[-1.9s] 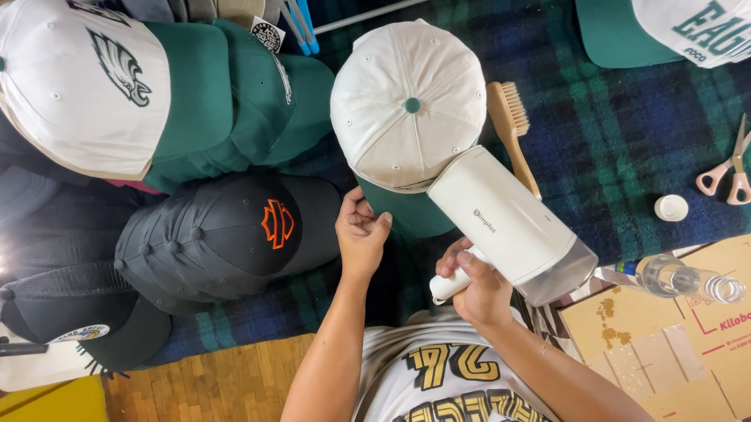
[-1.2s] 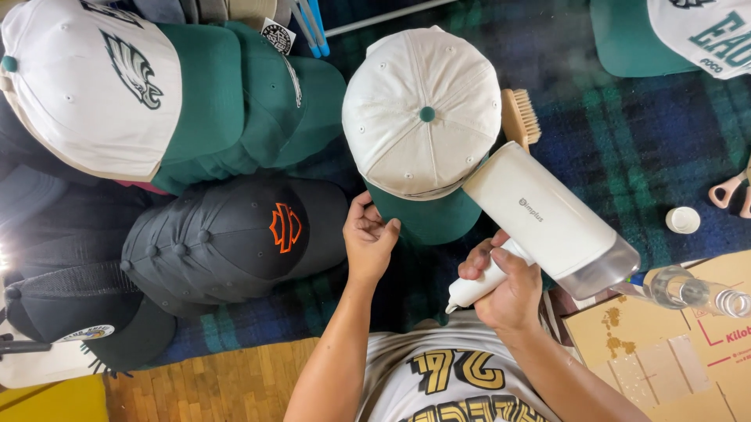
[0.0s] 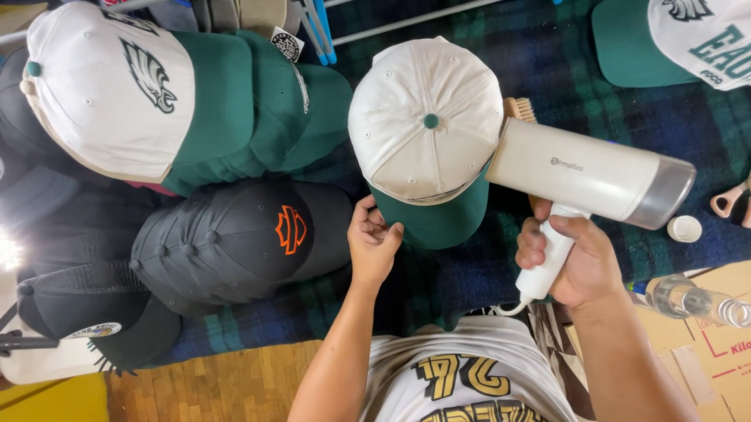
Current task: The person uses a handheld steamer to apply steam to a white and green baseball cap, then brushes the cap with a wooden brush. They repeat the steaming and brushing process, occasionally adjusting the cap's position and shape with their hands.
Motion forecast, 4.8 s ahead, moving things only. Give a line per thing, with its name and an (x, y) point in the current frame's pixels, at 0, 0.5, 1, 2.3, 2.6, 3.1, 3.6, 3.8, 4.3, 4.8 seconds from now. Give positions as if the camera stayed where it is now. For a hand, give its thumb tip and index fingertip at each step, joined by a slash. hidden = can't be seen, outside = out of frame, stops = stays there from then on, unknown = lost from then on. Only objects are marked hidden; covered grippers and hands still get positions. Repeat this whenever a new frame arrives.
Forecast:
white handheld steamer: (581, 176) (576, 174) (591, 151) (588, 148) (600, 111) (591, 113) (589, 60) (548, 50) (572, 4) (564, 82)
right hand: (554, 222)/(543, 218) (551, 217)/(542, 214) (569, 199)/(559, 198) (574, 194)/(561, 194) (591, 165)/(572, 165) (586, 163)/(573, 165) (616, 120)/(590, 121) (567, 94)/(576, 119) (623, 14)/(602, 36) (599, 97)/(556, 127)

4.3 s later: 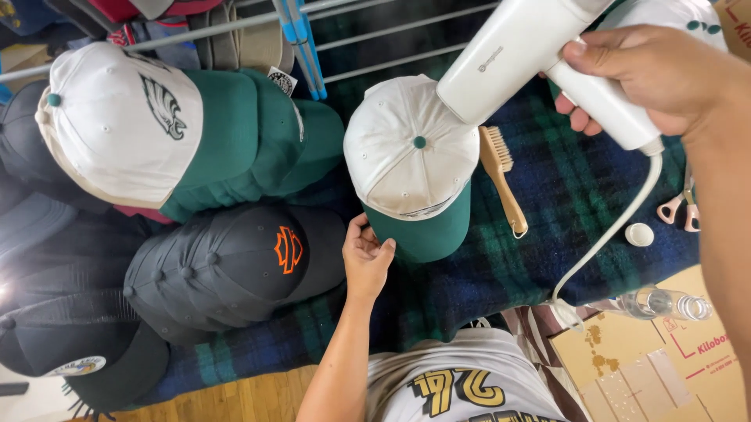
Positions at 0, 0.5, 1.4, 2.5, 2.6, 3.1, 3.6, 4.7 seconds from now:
white handheld steamer: (526, 45) (525, 108) (470, 41) (531, 114) (537, 123) (526, 207) (493, 254) (373, 266)
left hand: (390, 238)/(376, 217) (390, 241)/(376, 218) (390, 241)/(377, 219) (391, 240)/(375, 219) (391, 240)/(375, 217) (390, 241)/(375, 218) (391, 240)/(377, 217) (370, 236)/(373, 226)
right hand: (565, 52)/(552, 69) (555, 119)/(522, 146) (511, 50)/(500, 51) (563, 126)/(527, 151) (567, 140)/(527, 160) (514, 243)/(502, 231) (461, 280)/(454, 277) (402, 303)/(406, 279)

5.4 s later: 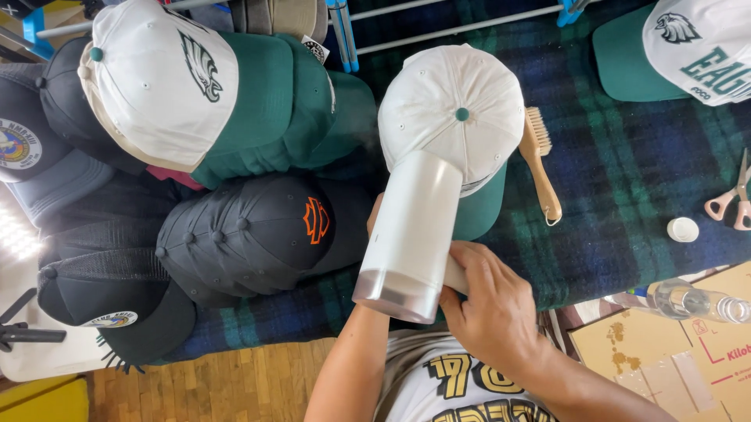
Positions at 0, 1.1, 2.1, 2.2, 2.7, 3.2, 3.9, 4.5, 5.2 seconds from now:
white handheld steamer: (411, 237) (517, 17) (426, 29) (411, 31) (461, 15) (500, 2) (583, 118) (591, 162) (583, 183)
right hand: (449, 281)/(451, 249) (560, 28)/(556, 52) (472, 15)/(475, 30) (453, 12)/(465, 22) unknown

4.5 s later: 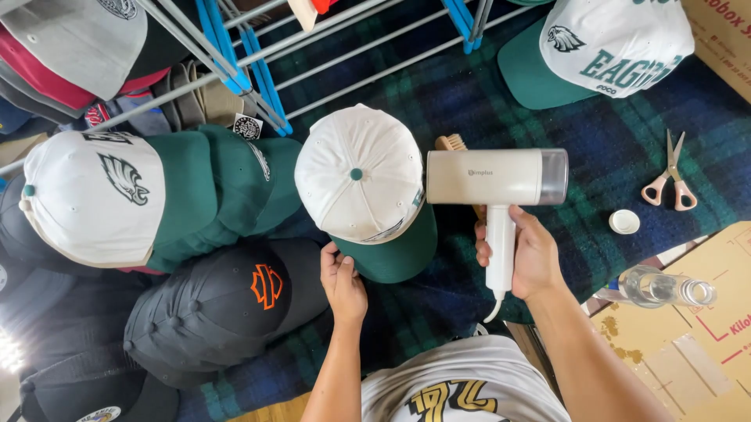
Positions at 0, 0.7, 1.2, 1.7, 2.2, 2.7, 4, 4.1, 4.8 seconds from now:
white handheld steamer: (495, 181) (494, 201) (482, 238) (475, 251) (469, 255) (469, 255) (458, 266) stops
right hand: (511, 208)/(479, 208) (508, 236)/(474, 229) (491, 269)/(459, 254) (476, 283)/(450, 258) (463, 288)/(451, 254) (462, 289)/(452, 252) (451, 300)/(440, 262) stops

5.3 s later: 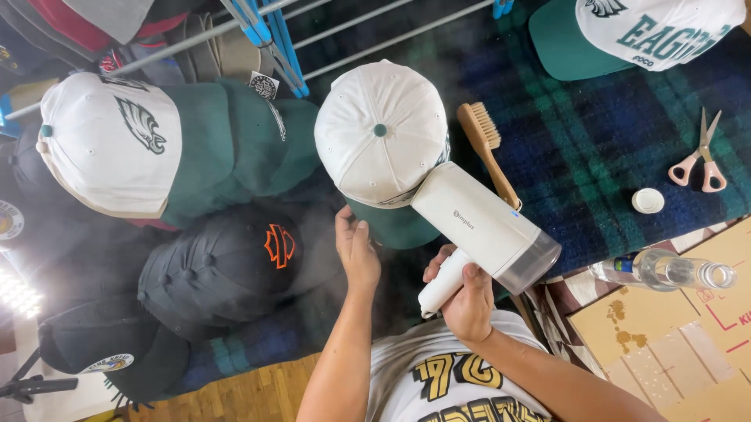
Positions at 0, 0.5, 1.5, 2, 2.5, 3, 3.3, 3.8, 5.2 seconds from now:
white handheld steamer: (482, 227) (492, 214) (500, 201) (436, 265) (351, 260) (390, 264) (447, 252) (512, 190) (561, 108)
left hand: (362, 225)/(360, 208) (360, 225)/(360, 207) (361, 225)/(361, 208) (355, 226)/(356, 208) (347, 229)/(353, 210) (346, 229)/(353, 207) (346, 229)/(352, 207) (352, 228)/(354, 207) (372, 247)/(354, 220)
right hand: (473, 263)/(461, 229) (483, 250)/(468, 217) (491, 238)/(469, 214) (444, 288)/(437, 285) (384, 290)/(387, 264) (420, 295)/(425, 270) (455, 283)/(471, 262) (520, 223)/(477, 213) (563, 130)/(587, 160)

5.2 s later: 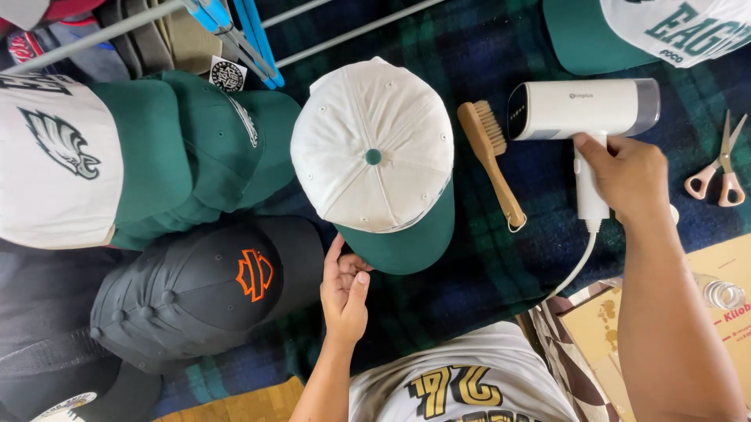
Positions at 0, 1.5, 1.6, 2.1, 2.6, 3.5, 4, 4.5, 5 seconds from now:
wooden brush: (490, 161) (476, 216) (479, 197) (488, 203) (471, 223) (368, 281) (483, 210) (448, 282) (481, 245)
left hand: (361, 273)/(341, 238) (364, 256)/(343, 234) (364, 256)/(343, 233) (365, 258)/(345, 234) (363, 257)/(344, 234) (299, 287)/(323, 234) (364, 265)/(333, 233) (317, 278)/(340, 244) (333, 268)/(336, 233)
right hand: (580, 135)/(605, 171) (480, 233)/(509, 213) (484, 226)/(512, 207) (485, 219)/(510, 231) (473, 237)/(496, 235) (367, 294)/(409, 285) (484, 219)/(504, 238) (441, 293)/(473, 289) (478, 258)/(502, 248)

